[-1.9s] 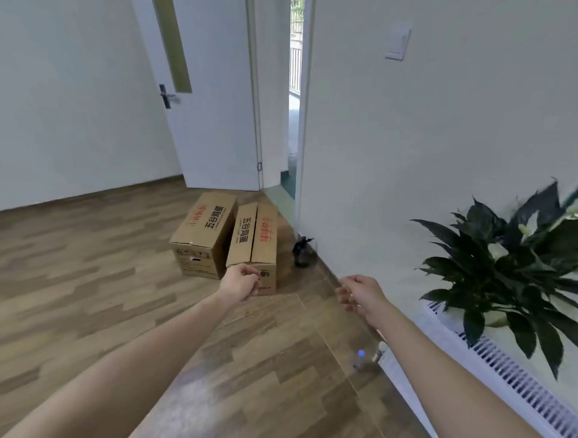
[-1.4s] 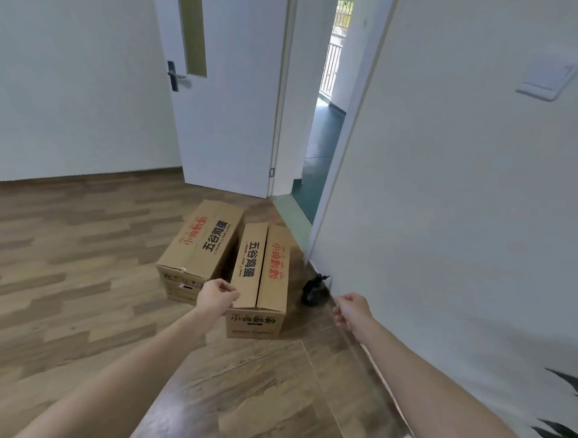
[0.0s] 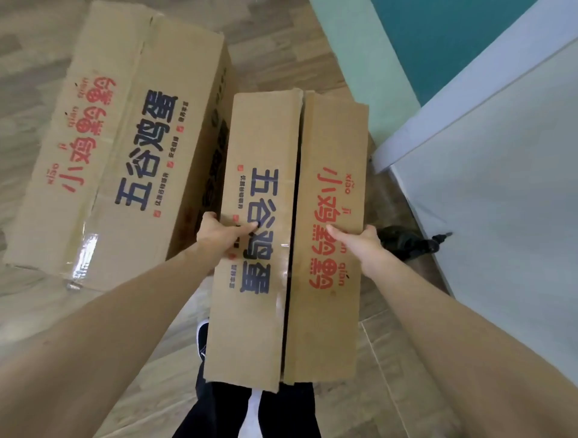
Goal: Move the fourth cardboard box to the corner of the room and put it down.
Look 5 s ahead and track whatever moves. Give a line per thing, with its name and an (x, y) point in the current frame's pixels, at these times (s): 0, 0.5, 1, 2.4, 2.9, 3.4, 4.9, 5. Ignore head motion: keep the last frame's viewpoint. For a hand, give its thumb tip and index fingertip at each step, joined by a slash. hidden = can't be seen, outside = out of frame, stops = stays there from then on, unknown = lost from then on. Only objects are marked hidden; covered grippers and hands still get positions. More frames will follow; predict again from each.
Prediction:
printed cardboard egg box: (291, 235) (292, 236) (301, 246) hidden hidden hidden hidden hidden
left hand: (256, 223)/(221, 214) (257, 220)/(236, 212) (262, 226)/(230, 211) unknown
right hand: (325, 228)/(355, 228) (318, 227)/(341, 220) (356, 243)/(379, 228) unknown

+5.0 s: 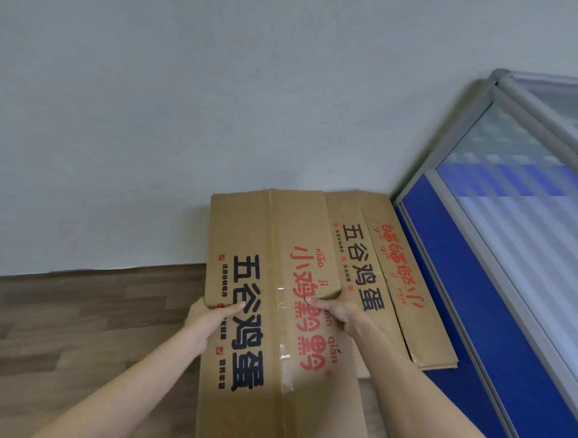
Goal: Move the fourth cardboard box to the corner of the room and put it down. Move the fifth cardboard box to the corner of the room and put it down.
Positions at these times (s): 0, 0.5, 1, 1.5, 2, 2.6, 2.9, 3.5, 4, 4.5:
printed cardboard egg box: (278, 312) (284, 284) (283, 288) (285, 288) (285, 288) hidden hidden hidden hidden hidden
left hand: (249, 305)/(229, 299) (260, 259)/(236, 253) (270, 270)/(251, 248) (265, 276)/(252, 257) (175, 306)/(186, 314) unknown
right hand: (304, 305)/(318, 296) (299, 248)/(315, 243) (303, 271)/(307, 254) (314, 279)/(315, 270) (285, 239)/(295, 256) unknown

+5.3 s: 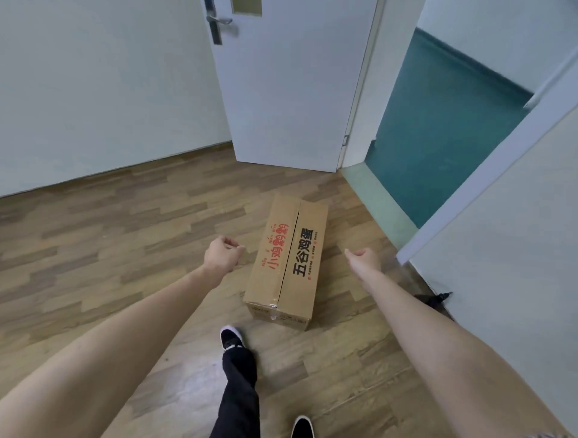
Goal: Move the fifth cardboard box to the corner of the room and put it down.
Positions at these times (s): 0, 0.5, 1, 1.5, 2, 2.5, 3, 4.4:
printed cardboard egg box: (289, 257) (289, 257) (291, 262) (291, 262) (303, 242) (342, 220) outside hidden
left hand: (242, 246)/(237, 246) (270, 215)/(259, 217) (281, 236)/(266, 236) (281, 240)/(271, 241) (292, 215)/(283, 216) (314, 175)/(311, 169) outside unknown
right hand: (346, 250)/(357, 253) (320, 222)/(340, 231) (307, 242)/(325, 247) (303, 244)/(315, 248) (319, 218)/(331, 224) (370, 209)/(396, 214) unknown

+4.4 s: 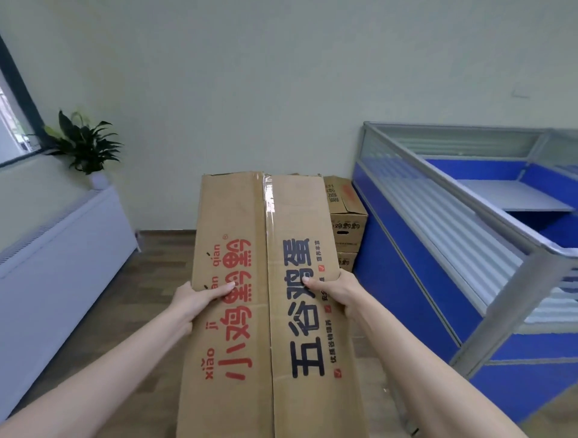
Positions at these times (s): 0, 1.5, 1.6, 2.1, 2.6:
printed cardboard egg box: (268, 303) (338, 153) (340, 152) (345, 155) (348, 159)
left hand: (238, 284)/(220, 282) (328, 142)/(322, 148) (331, 141)/(325, 147) (335, 147)/(329, 148) (336, 149)/(329, 149)
right hand: (301, 279)/(313, 276) (347, 141)/(352, 145) (349, 140)/(354, 145) (352, 145)/(358, 149) (353, 151)/(362, 153)

